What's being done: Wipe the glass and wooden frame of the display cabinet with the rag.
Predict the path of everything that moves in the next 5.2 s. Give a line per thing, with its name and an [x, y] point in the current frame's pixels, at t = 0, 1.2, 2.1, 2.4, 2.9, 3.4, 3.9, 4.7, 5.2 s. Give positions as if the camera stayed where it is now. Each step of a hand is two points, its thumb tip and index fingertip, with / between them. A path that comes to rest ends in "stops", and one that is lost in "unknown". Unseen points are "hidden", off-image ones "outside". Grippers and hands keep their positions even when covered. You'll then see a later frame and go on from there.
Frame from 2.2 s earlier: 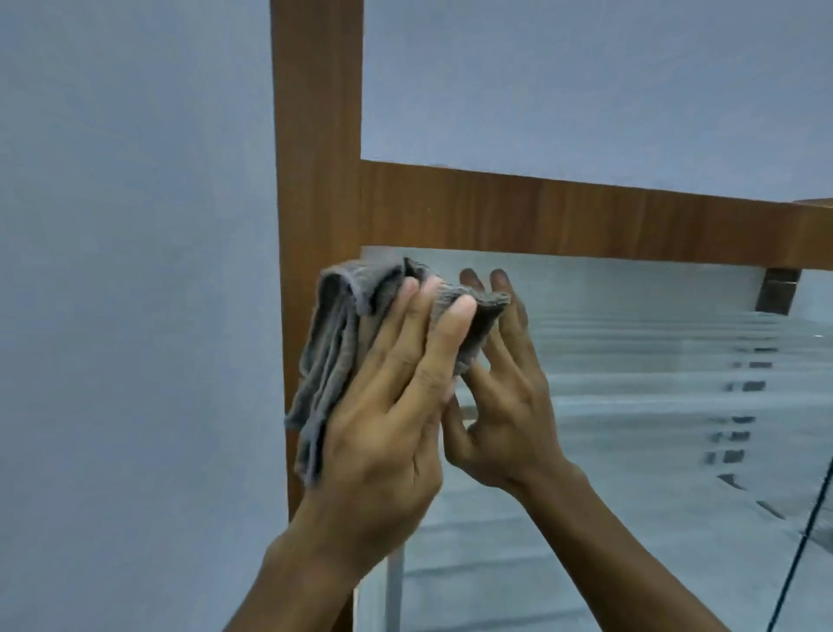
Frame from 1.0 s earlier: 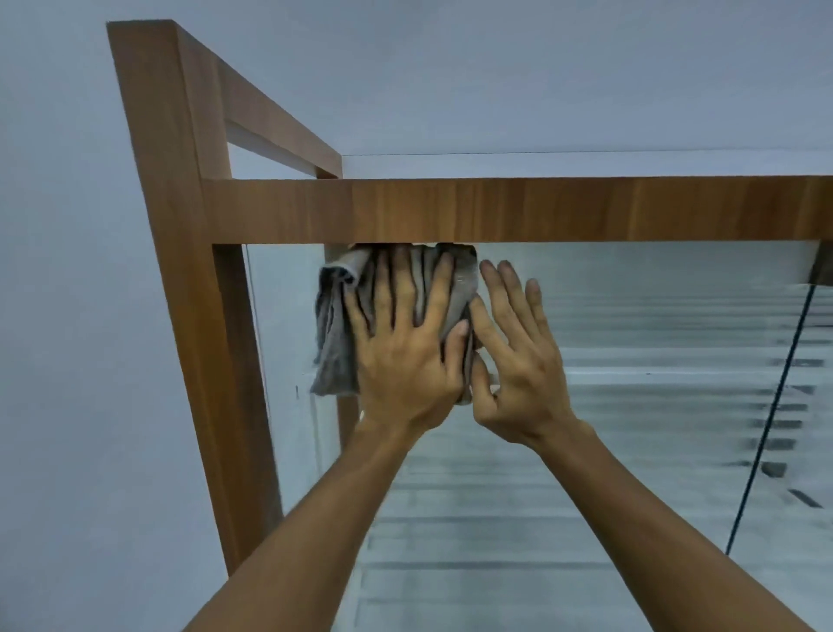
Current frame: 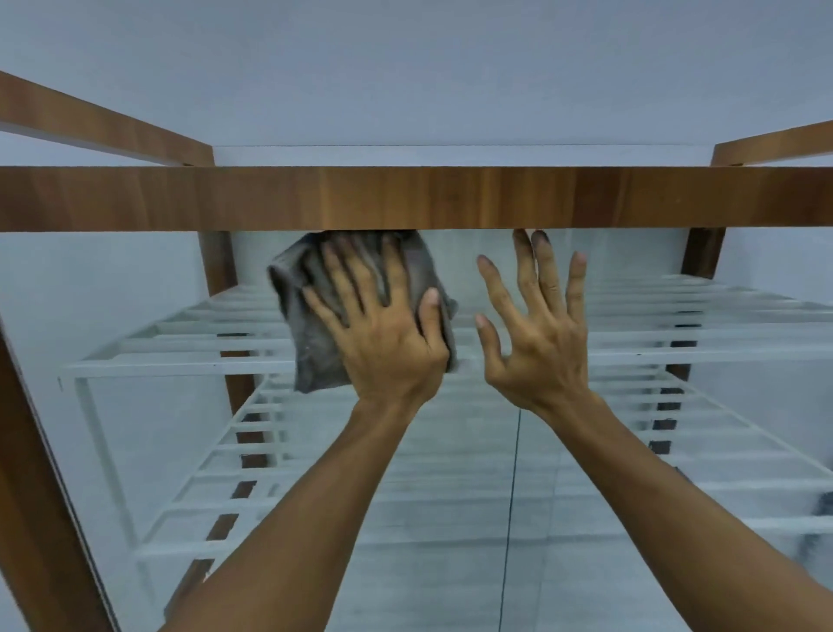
gray cleaning rag: [362, 308] [160, 315] [238, 352] [297, 346] [421, 357] [418, 383] [201, 371] [78, 391] [279, 394]
left hand: [429, 284]/[385, 234] [232, 311]/[196, 246] [301, 352]/[278, 291] [363, 337]/[329, 283] [472, 364]/[466, 308] [467, 385]/[459, 334] [265, 367]/[236, 311] [148, 368]/[89, 326] [342, 388]/[309, 336]
right hand: [482, 303]/[493, 246] [270, 331]/[258, 262] [347, 351]/[353, 298] [388, 355]/[390, 305] [518, 365]/[547, 312] [503, 372]/[525, 318] [292, 365]/[296, 310] [237, 380]/[244, 321] [384, 405]/[399, 354]

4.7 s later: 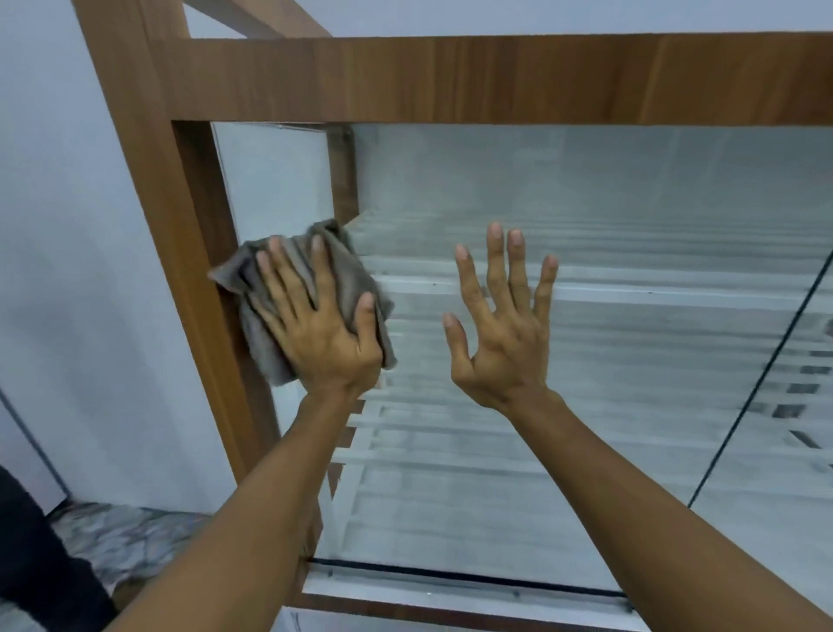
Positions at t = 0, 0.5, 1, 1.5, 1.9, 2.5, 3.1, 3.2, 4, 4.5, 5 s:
gray cleaning rag: [307, 301] [498, 320] [660, 352] [514, 360] [383, 350] [372, 358] [494, 325] [550, 362] [650, 402] [563, 409] [404, 407]
left hand: [367, 283]/[312, 236] [562, 319]/[536, 260] [721, 360]/[728, 303] [562, 367]/[557, 311] [433, 353]/[418, 299] [423, 365]/[414, 310] [564, 342]/[556, 275] [609, 396]/[626, 335] [725, 433]/[751, 388] [622, 433]/[634, 388] [458, 419]/[447, 371]
right hand: [452, 302]/[471, 239] [598, 341]/[636, 286] [754, 373]/[784, 319] [597, 368]/[623, 313] [473, 365]/[496, 314] [455, 370]/[458, 321] [620, 381]/[645, 332] [652, 391]/[684, 342] [724, 467]/[765, 422] [631, 456]/[663, 406] [471, 424]/[490, 383]

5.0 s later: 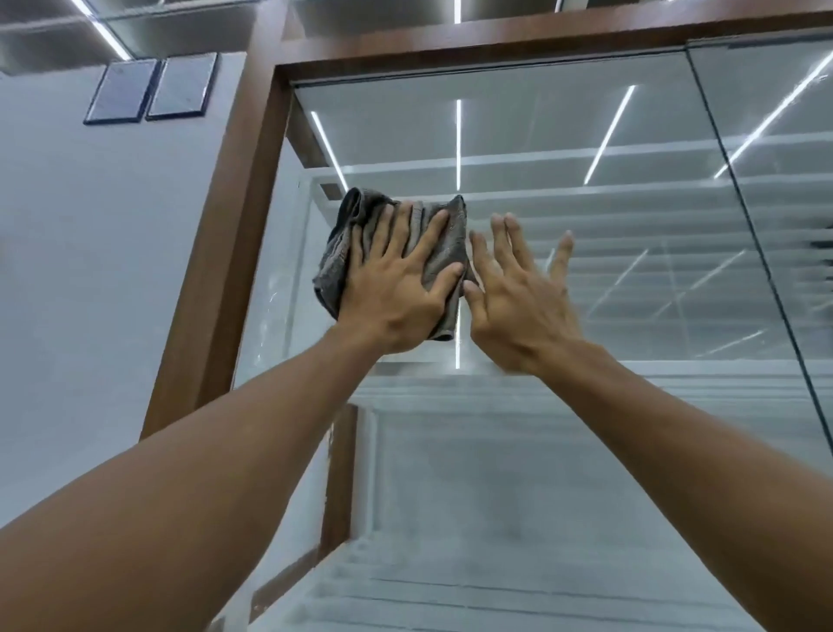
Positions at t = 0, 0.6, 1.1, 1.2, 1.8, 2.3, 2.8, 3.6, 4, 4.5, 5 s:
gray cleaning rag: [393, 265] [384, 296] [462, 301] [486, 277] [671, 290] [541, 310] [372, 316] [459, 355] [596, 355] [688, 361] [554, 373]
left hand: [452, 262]/[436, 205] [443, 305]/[433, 241] [525, 312]/[509, 248] [560, 273]/[535, 214] [766, 302]/[735, 236] [616, 319]/[601, 252] [431, 319]/[421, 257] [532, 368]/[517, 294] [686, 381]/[668, 302] [793, 386]/[753, 308] [630, 395]/[610, 319]
right hand: [467, 278]/[480, 226] [477, 291]/[477, 237] [638, 325]/[625, 263] [644, 324]/[629, 263] [790, 311]/[800, 249] [637, 314]/[643, 254] [456, 329]/[482, 271] [604, 368]/[603, 303] [716, 394]/[718, 320] [798, 384]/[804, 311] [657, 393]/[652, 324]

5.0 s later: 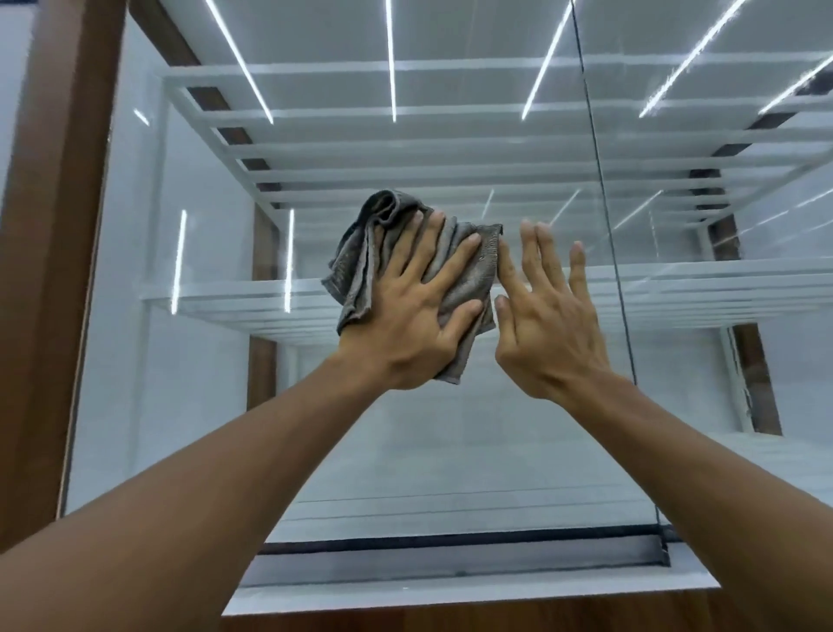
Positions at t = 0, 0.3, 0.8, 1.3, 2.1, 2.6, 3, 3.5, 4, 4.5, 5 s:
gray cleaning rag: [414, 283] [284, 292] [156, 351] [273, 354] [489, 339] [487, 333] [307, 339] [113, 373] [275, 401] [413, 408] [535, 346]
left hand: [475, 298]/[465, 231] [343, 301]/[334, 232] [235, 341]/[203, 272] [335, 369]/[333, 298] [551, 360]/[545, 292] [552, 356]/[541, 287] [370, 345]/[356, 278] [182, 363]/[156, 296] [348, 416]/[337, 342] [474, 434]/[468, 358] [610, 361]/[590, 294]
right hand: [500, 295]/[503, 235] [369, 303]/[371, 240] [302, 343]/[308, 272] [410, 331]/[408, 269] [581, 364]/[595, 287] [569, 339]/[589, 274] [388, 346]/[404, 278] [299, 372]/[306, 302] [411, 408]/[416, 339] [522, 409]/[530, 341] [624, 440]/[644, 365]

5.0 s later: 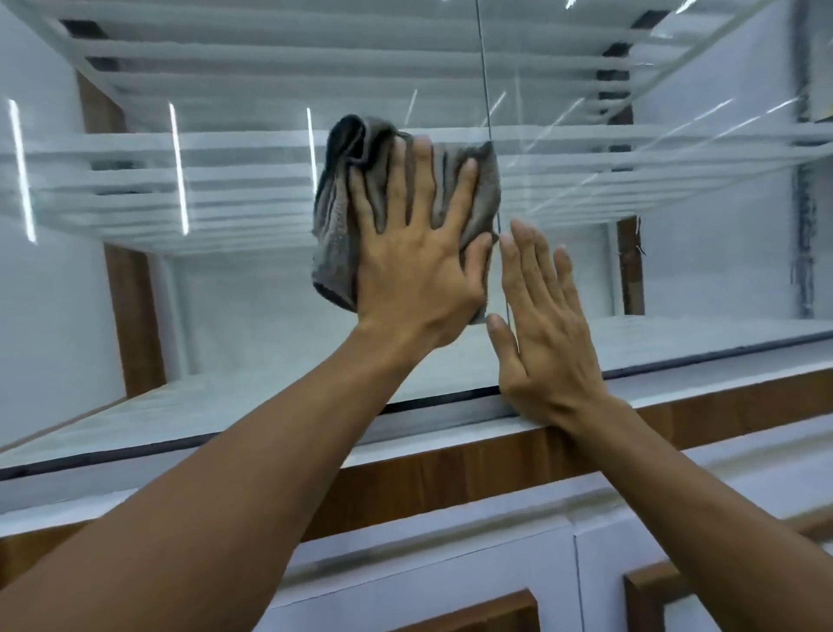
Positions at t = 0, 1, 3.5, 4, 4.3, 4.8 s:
gray cleaning rag: [406, 219] [0, 321] hidden outside [54, 353] [93, 243]
left hand: [480, 229]/[462, 156] [101, 326]/[73, 240] unknown
right hand: [492, 309]/[513, 233] [158, 321]/[166, 231] [255, 333]/[231, 260] [214, 335]/[180, 255] [210, 338]/[184, 255] [228, 216]/[208, 126]

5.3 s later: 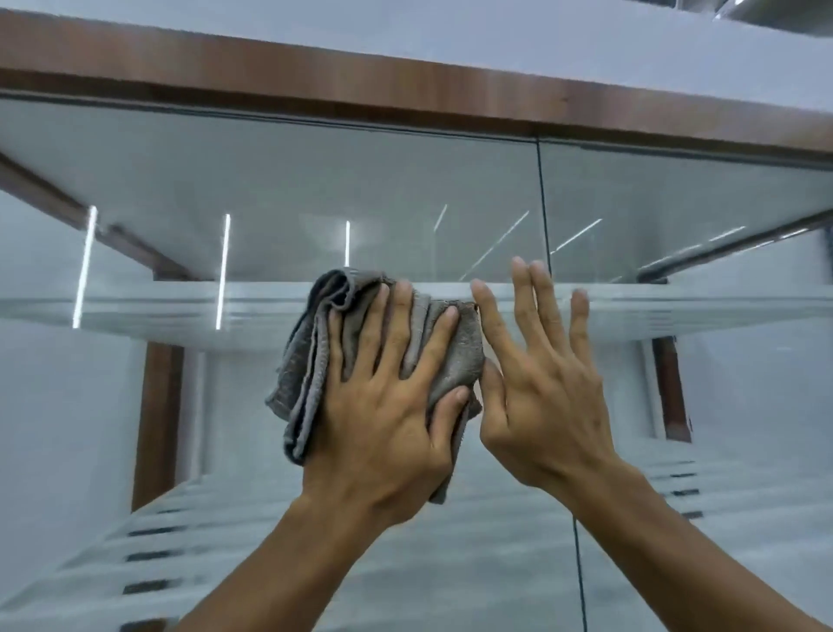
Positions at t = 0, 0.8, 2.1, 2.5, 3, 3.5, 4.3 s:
gray cleaning rag: [380, 375] [564, 221] [735, 225] [826, 234] outside outside [747, 224]
left hand: [452, 382]/[439, 305] [610, 208]/[586, 166] [778, 213]/[724, 171] outside/[830, 186] outside outside [779, 230]/[750, 176]
right hand: [492, 358]/[487, 280] [639, 231]/[632, 176] [803, 229]/[784, 187] outside outside outside [800, 239]/[798, 183]

